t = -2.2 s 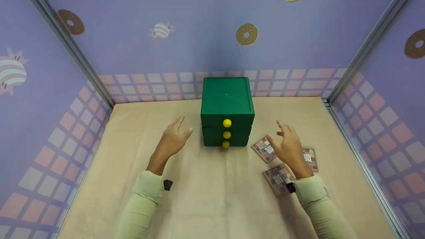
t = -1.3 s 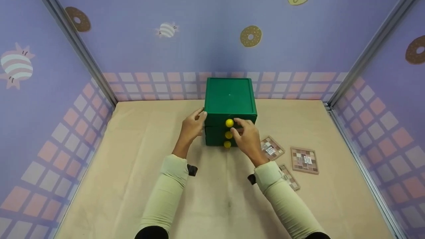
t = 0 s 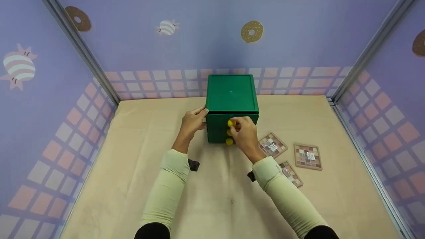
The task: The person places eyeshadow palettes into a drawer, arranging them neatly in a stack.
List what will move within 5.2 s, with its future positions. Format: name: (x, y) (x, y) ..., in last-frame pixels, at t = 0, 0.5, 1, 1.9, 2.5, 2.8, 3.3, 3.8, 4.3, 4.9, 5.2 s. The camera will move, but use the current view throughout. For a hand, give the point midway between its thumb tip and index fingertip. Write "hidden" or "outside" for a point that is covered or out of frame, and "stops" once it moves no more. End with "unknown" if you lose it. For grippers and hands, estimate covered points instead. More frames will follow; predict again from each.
green drawer with yellow knob: (232, 121) (232, 128) (233, 137) (234, 149) stops
square eyeshadow palette: (288, 175) (288, 175) (288, 175) (288, 175) (288, 175) (281, 176) (282, 176) (282, 171) (285, 147) (261, 124) (244, 126)
right hand: (229, 121) (229, 129) (231, 138) (249, 145) (276, 164) (279, 176) (279, 180) (280, 175) (283, 151) (262, 131) (247, 131)

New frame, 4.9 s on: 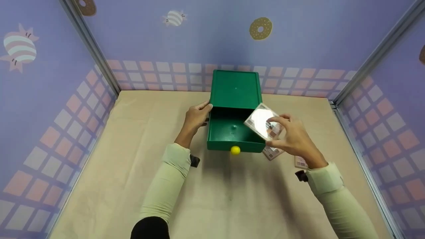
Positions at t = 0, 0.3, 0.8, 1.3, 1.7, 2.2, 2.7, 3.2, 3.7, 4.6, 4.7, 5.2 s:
square eyeshadow palette: (265, 122) (248, 123) (238, 128) (236, 131) stops
square eyeshadow palette: (272, 150) (272, 150) (272, 150) (272, 150) (272, 150) (272, 150) (272, 150) (272, 150) (272, 145) (273, 145) (273, 145) (277, 133)
right hand: (265, 130) (250, 129) (238, 130) (239, 127) (249, 111) (270, 106) (271, 123) (268, 139) (266, 145) (267, 146) (267, 145) (274, 133)

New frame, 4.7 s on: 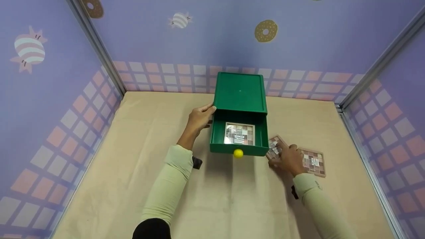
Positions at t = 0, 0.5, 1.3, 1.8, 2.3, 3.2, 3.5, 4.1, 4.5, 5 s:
square eyeshadow palette: (277, 149) (281, 136) (284, 112) (256, 121) (242, 129) (240, 134) stops
right hand: (271, 148) (278, 136) (281, 116) (258, 127) (245, 133) (256, 119) (269, 122) (289, 138) (301, 148) (302, 162)

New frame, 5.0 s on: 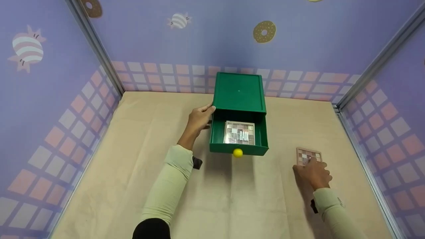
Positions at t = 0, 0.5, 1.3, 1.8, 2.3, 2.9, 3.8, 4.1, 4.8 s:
square eyeshadow palette: (309, 160) (310, 161) (307, 158) (302, 146) (296, 132) (281, 116) (246, 128) (242, 128) (243, 123)
right hand: (301, 161) (301, 161) (300, 158) (297, 147) (291, 133) (277, 122) (248, 130) (245, 130) (245, 127)

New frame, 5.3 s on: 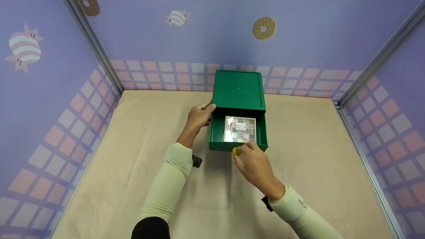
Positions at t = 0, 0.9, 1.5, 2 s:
green drawer with yellow knob: (238, 147) (238, 138) (238, 122) (238, 115)
right hand: (232, 151) (234, 141) (234, 123) (234, 115)

